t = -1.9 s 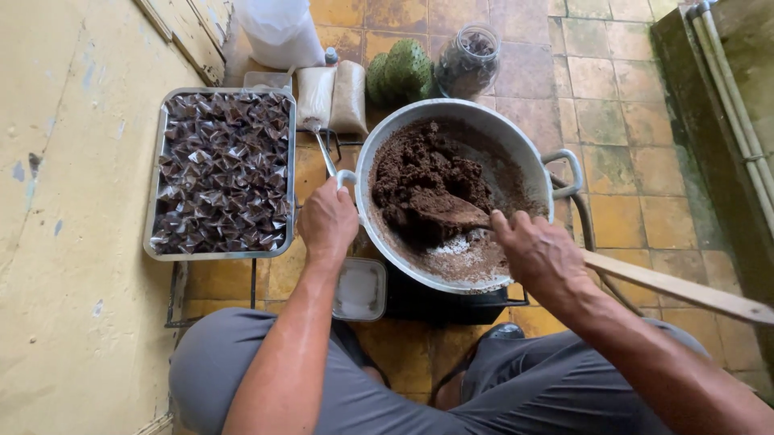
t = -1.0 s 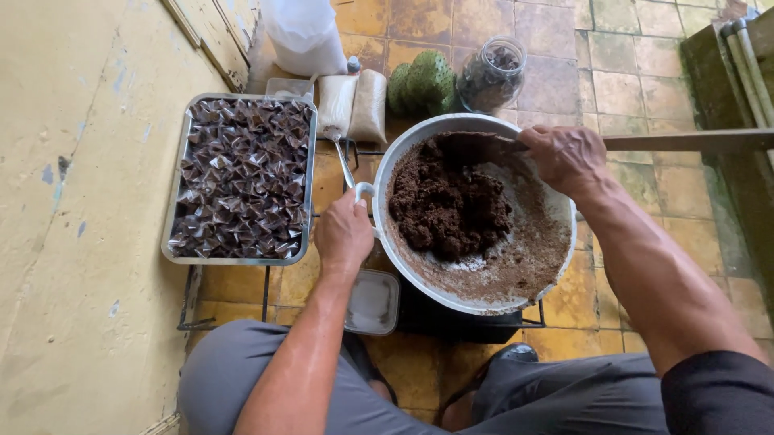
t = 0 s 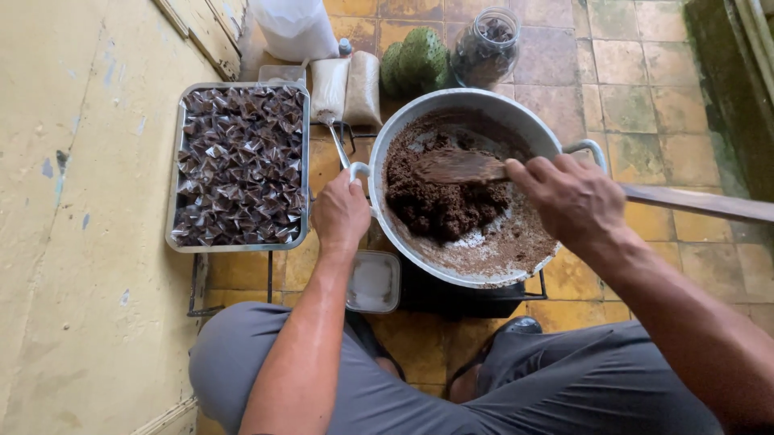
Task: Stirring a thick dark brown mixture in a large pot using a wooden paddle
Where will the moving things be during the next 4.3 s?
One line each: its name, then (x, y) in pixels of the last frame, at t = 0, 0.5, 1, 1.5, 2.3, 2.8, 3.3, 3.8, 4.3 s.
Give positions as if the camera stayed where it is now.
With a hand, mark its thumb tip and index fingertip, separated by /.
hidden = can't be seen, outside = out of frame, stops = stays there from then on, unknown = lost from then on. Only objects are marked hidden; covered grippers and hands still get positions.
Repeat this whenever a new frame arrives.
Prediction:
long wooden paddle: (629, 193) (661, 235) (670, 252) (603, 208) (660, 265) (650, 242) (565, 179) (612, 221) (575, 245)
right hand: (532, 171)/(513, 156) (578, 214)/(548, 191) (581, 201)/(574, 206) (527, 177)/(514, 166) (536, 223)/(528, 217) (554, 210)/(537, 203) (492, 168)/(487, 157) (529, 188)/(518, 181) (497, 219)/(488, 211)

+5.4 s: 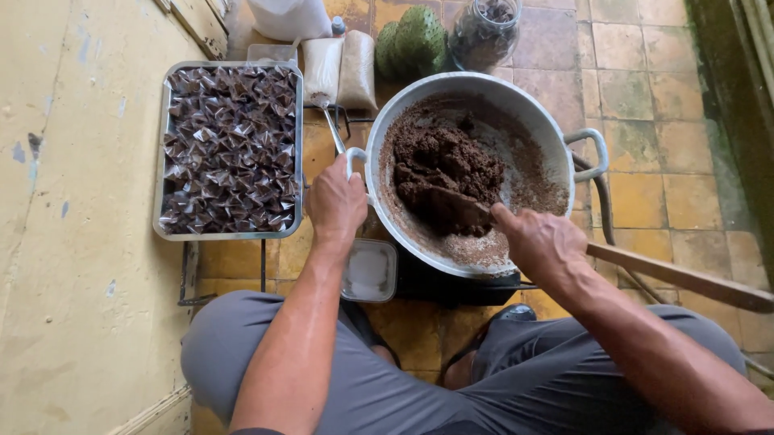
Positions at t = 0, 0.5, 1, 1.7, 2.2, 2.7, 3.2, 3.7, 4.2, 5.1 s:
long wooden paddle: (595, 250) (603, 215) (649, 250) (625, 254) (645, 243) (574, 136) (571, 199) (579, 249) (718, 255) (593, 254)
right hand: (518, 226)/(506, 212) (525, 197)/(508, 189) (562, 225)/(570, 232) (531, 224)/(521, 227) (558, 219)/(544, 218) (506, 134)/(504, 128) (493, 191)/(490, 173) (493, 217)/(486, 218) (587, 191)/(599, 209) (517, 220)/(510, 198)

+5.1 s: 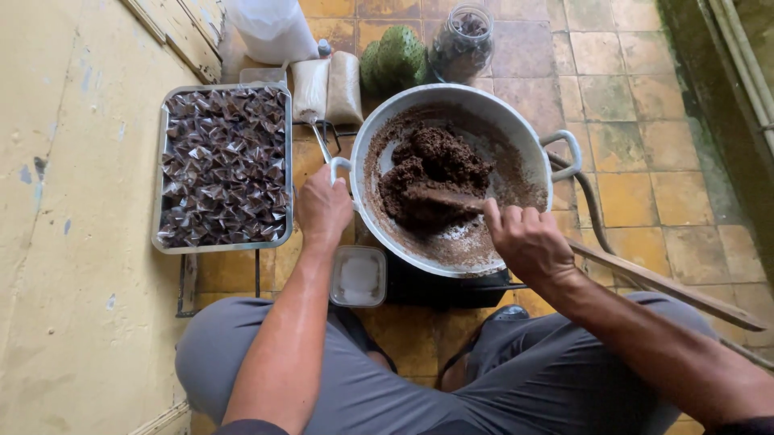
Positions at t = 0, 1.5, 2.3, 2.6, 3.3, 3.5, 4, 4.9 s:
long wooden paddle: (580, 249) (599, 186) (602, 215) (637, 233) (669, 233) (679, 243) (599, 219) (586, 238)
right hand: (505, 220)/(497, 199) (521, 161)/(521, 159) (523, 196)/(507, 188) (537, 196)/(536, 195) (558, 186)/(570, 210) (574, 198)/(591, 218) (518, 190)/(521, 193) (505, 206)/(506, 196)

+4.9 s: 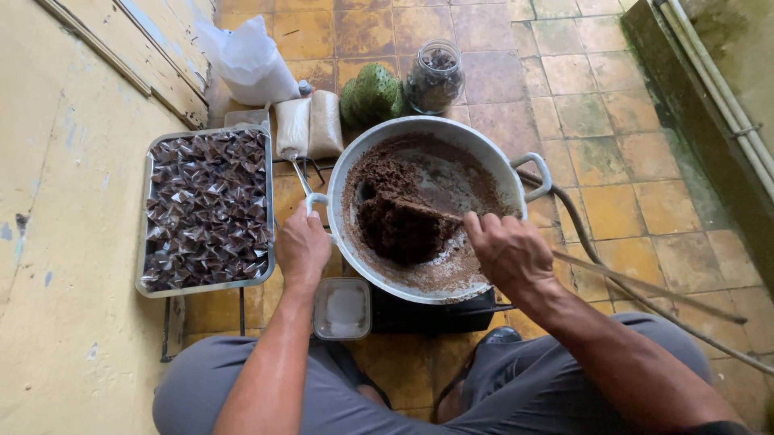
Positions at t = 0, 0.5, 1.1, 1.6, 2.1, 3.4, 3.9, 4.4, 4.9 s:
long wooden paddle: (564, 257) (570, 279) (600, 247) (565, 233) (609, 237) (545, 223) (577, 231) (534, 244) (587, 239)
right hand: (482, 231)/(482, 220) (494, 251)/(492, 247) (504, 213)/(511, 220) (475, 214)/(478, 217) (519, 207)/(526, 216) (451, 195)/(450, 187) (492, 211)/(499, 211) (449, 231)/(451, 235) (498, 215)/(504, 219)

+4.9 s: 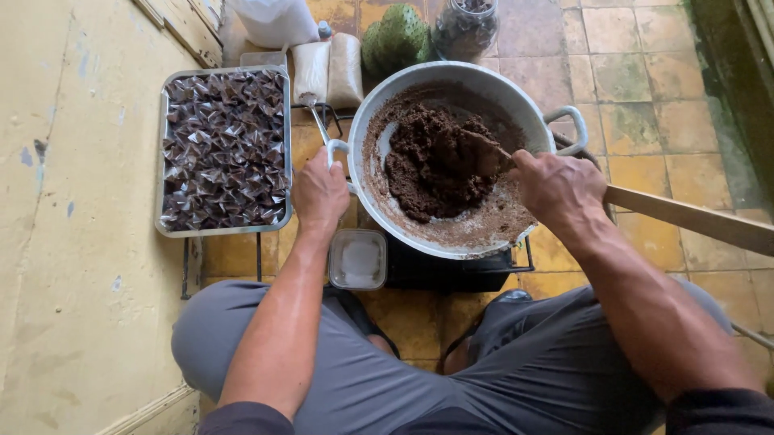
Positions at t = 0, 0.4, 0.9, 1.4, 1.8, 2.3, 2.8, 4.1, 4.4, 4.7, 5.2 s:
long wooden paddle: (614, 196) (590, 219) (643, 206) (646, 219) (600, 185) (596, 216) (620, 186) (678, 206) (605, 212) (596, 197) (548, 231)
right hand: (523, 168)/(529, 173) (498, 202)/(496, 212) (537, 171)/(549, 181) (552, 181)/(563, 196) (521, 160)/(526, 162) (521, 189)/(517, 174) (519, 162)/(520, 158) (563, 188)/(583, 207) (511, 178)/(516, 182) (511, 164)/(518, 162) (481, 188)/(477, 171)

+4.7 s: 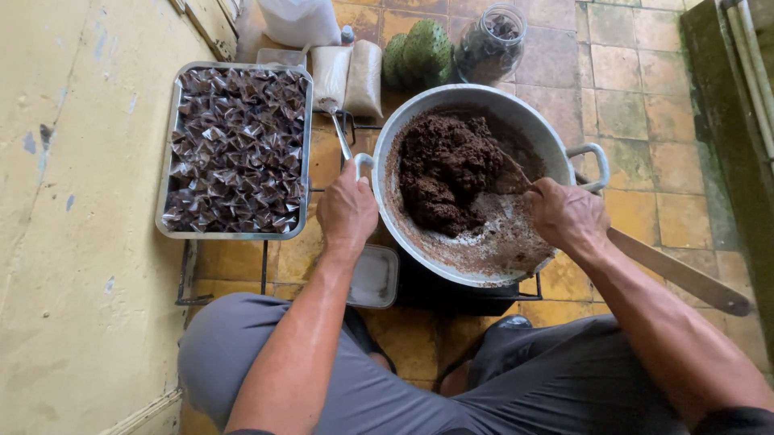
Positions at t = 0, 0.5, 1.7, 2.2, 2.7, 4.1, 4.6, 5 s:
long wooden paddle: (617, 239) (572, 272) (631, 260) (675, 264) (628, 247) (644, 260) (693, 306) (729, 331)
right hand: (534, 195)/(539, 193) (505, 219)/(504, 201) (536, 232)/(538, 231) (560, 207)/(570, 226) (531, 214)/(538, 225) (535, 218)/(540, 231) (583, 249)/(589, 258) (603, 271)/(610, 284)

